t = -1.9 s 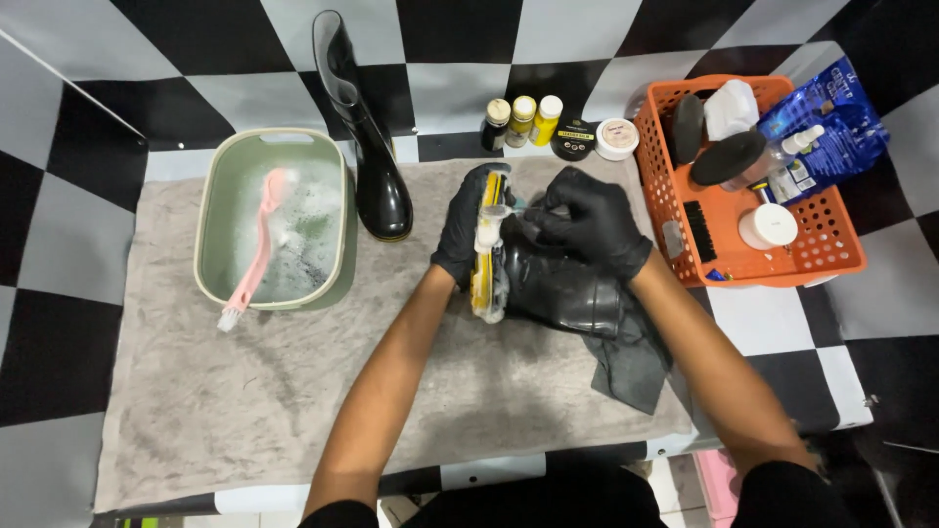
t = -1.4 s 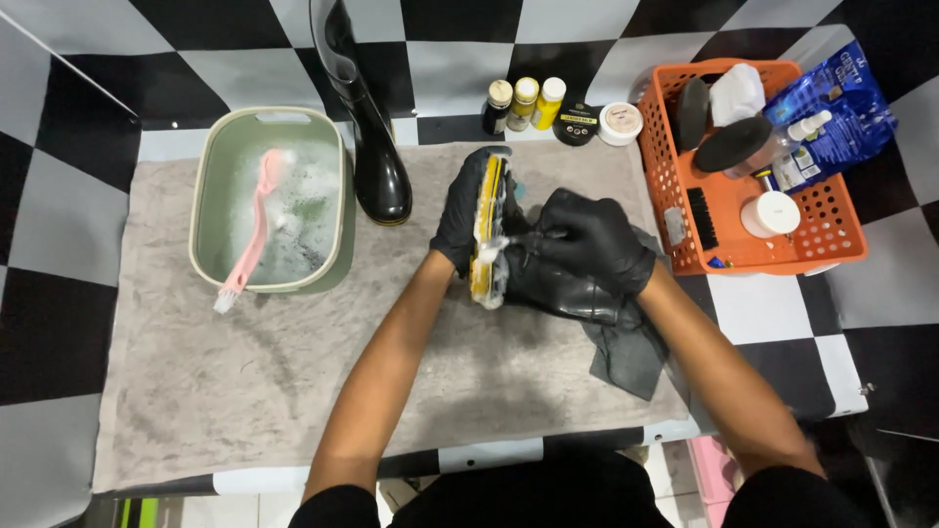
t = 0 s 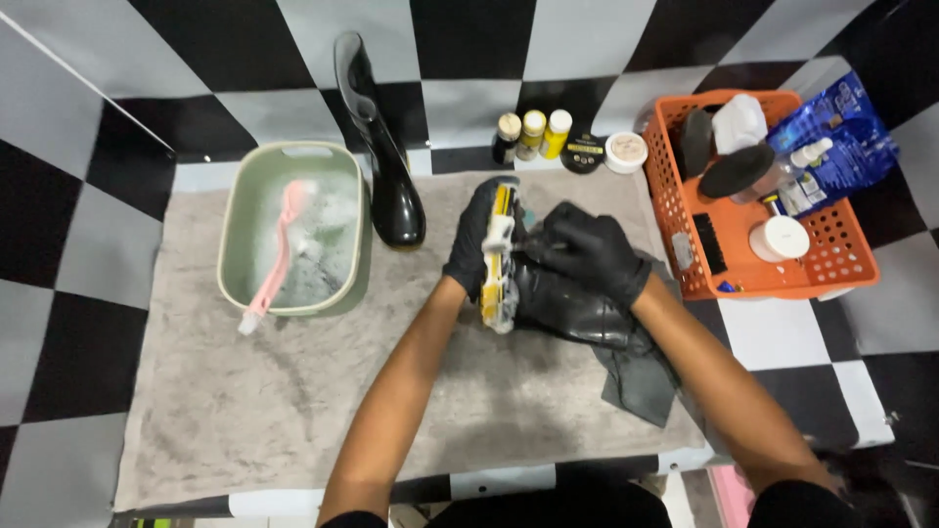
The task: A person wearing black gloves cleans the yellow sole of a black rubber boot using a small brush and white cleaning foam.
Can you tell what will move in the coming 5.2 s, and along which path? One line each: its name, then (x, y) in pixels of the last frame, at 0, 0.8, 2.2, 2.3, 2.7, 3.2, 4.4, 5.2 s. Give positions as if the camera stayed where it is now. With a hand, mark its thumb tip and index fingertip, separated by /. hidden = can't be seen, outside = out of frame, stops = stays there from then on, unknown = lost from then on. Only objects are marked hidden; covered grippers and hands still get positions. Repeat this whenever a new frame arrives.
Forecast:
small toothbrush: (528, 245) (538, 200) (531, 219) (528, 237) (530, 234) (538, 256) (534, 280) (527, 282)
left hand: (492, 198)/(505, 191) (523, 211)/(516, 182) (509, 194)/(515, 177) (490, 183)/(510, 175) (496, 191)/(509, 177) (506, 196)/(508, 175) (489, 192)/(506, 179) (487, 190)/(506, 178)
right hand: (531, 253)/(544, 244) (542, 211)/(545, 202) (537, 228)/(535, 210) (535, 244)/(533, 232) (534, 248)/(537, 235) (545, 266)/(540, 248) (538, 294)/(532, 266) (533, 294)/(537, 272)

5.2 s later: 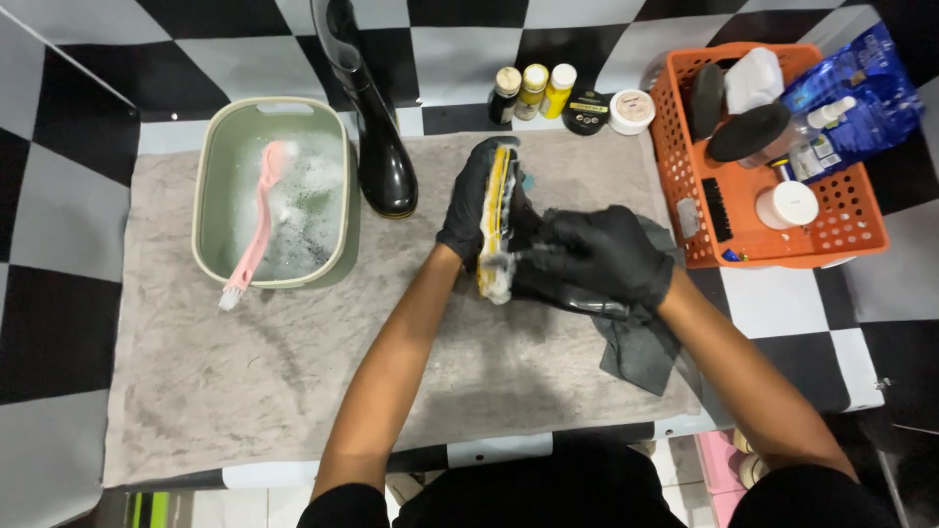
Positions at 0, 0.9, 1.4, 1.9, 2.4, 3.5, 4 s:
small toothbrush: (531, 252) (537, 257) (532, 228) (532, 193) (542, 169) (537, 225) (528, 233)
left hand: (488, 153)/(507, 139) (520, 169)/(512, 142) (487, 146)/(513, 143) (518, 161)/(514, 134) (495, 155)/(509, 139) (526, 178)/(511, 144) (494, 154)/(509, 138)
right hand: (537, 265)/(542, 241) (537, 268)/(544, 256) (541, 235)/(550, 219) (534, 201)/(546, 190) (549, 176)/(556, 166) (548, 234)/(553, 212) (533, 245)/(537, 226)

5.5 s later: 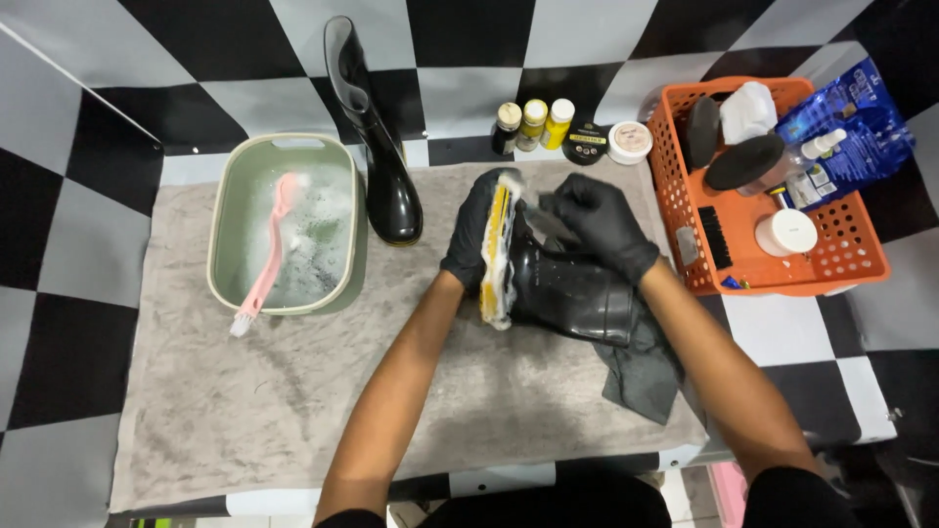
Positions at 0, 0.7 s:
small toothbrush: (543, 198) (532, 235)
right hand: (552, 201)/(552, 202) (537, 245)/(545, 231)

